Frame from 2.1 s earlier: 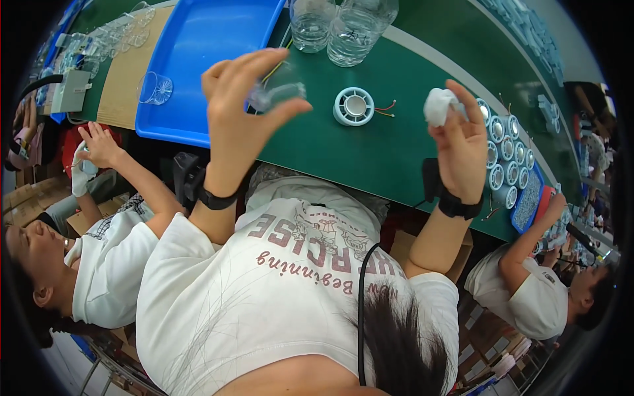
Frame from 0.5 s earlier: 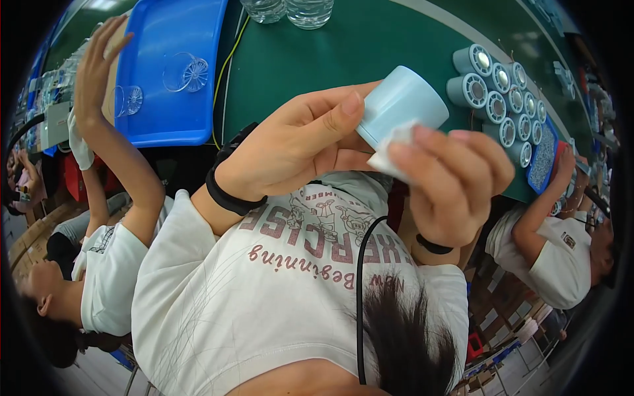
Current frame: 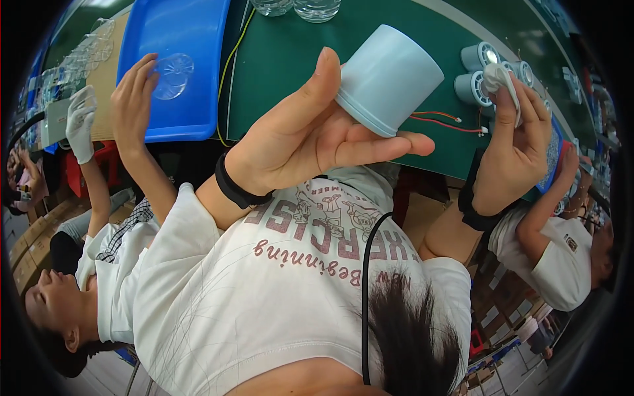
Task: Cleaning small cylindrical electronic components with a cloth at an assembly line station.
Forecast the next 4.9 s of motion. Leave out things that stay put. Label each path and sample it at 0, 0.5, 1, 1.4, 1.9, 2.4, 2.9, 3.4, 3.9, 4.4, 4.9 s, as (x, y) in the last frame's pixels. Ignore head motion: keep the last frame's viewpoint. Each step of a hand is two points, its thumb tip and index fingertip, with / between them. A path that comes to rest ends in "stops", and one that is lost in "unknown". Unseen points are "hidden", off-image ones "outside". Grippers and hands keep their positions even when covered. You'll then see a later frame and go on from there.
light blue cylindrical component with wires: (388, 79) (376, 75) (334, 40) (227, 21) (244, 64) stops
white cleaning cloth: (499, 83) (512, 63) (456, 26) (555, 21) (489, 25) (493, 75) (485, 151) (465, 172) (444, 68) (418, 7) outside
light blue cylindrical component with wires: hidden hidden outside outside outside (470, 23) (419, 116) (420, 149) (469, 110) (471, 101) (471, 101)
left hand: (302, 44)/(391, 59) (394, 136)/(375, 36) (271, 22)/(358, 52) (233, 37)/(236, 1) (253, 76)/(230, 39) (345, 93)/outside (392, 130)/(402, 104) (388, 109)/(373, 187) (371, 126)/(364, 154) (361, 125)/(361, 145) (292, 120)/(304, 121)
right hand: (503, 93)/(510, 77) (498, 68)/(507, 49) (455, 38)/(457, 10) unknown

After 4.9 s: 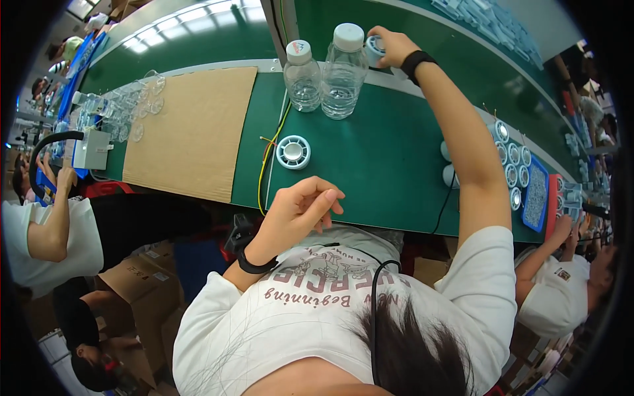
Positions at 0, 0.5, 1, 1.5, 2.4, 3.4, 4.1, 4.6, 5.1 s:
white cleaning cloth: (398, 72) (465, 189) (480, 227) (478, 235) (456, 213) hidden (412, 197) (417, 199) (413, 196)
light blue cylindrical component with wires: (374, 49) (430, 175) (448, 217) (459, 211) (475, 186) stops
left hand: (333, 195)/(339, 196) (404, 205)/(412, 145) (428, 196)/(440, 219) (425, 223)/(428, 198) (386, 212)/(401, 205) (350, 182)/(358, 176) (355, 189)/(363, 185) (358, 194)/(367, 190) (309, 153)/(279, 136)
right hand: (378, 63)/(367, 34) (433, 206)/(436, 144) (448, 257)/(460, 192) (447, 244)/(471, 205) (450, 203)/(458, 195) (382, 194)/(381, 189) (411, 184)/(411, 177) (411, 184)/(411, 178) (416, 181)/(415, 176)

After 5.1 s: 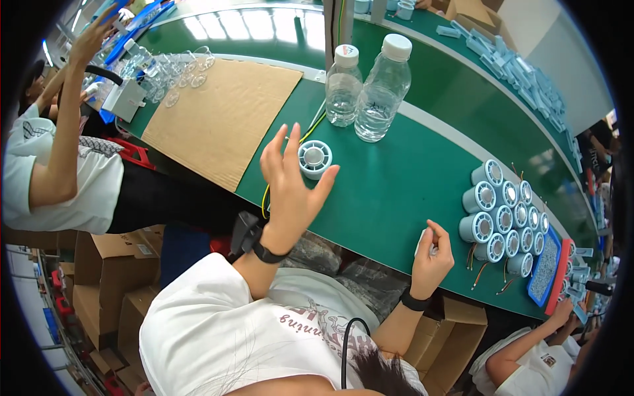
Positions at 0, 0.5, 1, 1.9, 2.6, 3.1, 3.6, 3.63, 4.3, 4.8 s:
light blue cylindrical component with wires: (314, 159) (365, 208) (375, 222) (233, 150) (236, 162) stops
white cleaning cloth: (424, 244) (423, 243) (421, 244) (422, 245) (421, 243) (415, 251) (351, 381) (350, 385) (359, 393) (341, 334)
left hand: (330, 167)/(305, 138) (373, 220)/(369, 180) (383, 242)/(391, 201) (256, 148)/(226, 126) (381, 222)/(382, 188) stops
right hand: (431, 229)/(431, 223) (433, 229)/(433, 223) (432, 228)/(432, 223) (433, 230)/(433, 224) (433, 230)/(433, 224) (426, 236)/(430, 224) outside outside unknown

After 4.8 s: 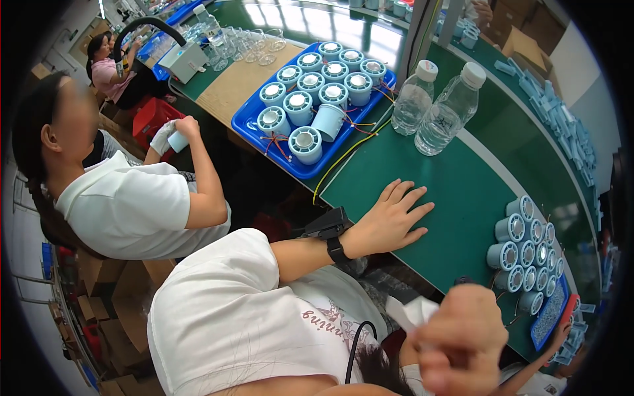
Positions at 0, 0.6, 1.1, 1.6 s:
white cleaning cloth: (411, 313) (412, 264) (395, 255) hidden
left hand: (422, 230)/(429, 204) (420, 230)/(428, 207) (413, 228)/(425, 213) (377, 274)/(387, 276)
right hand: (418, 365)/(437, 352) (441, 250)/(440, 241) (406, 249)/(408, 244) (380, 277)/(378, 266)

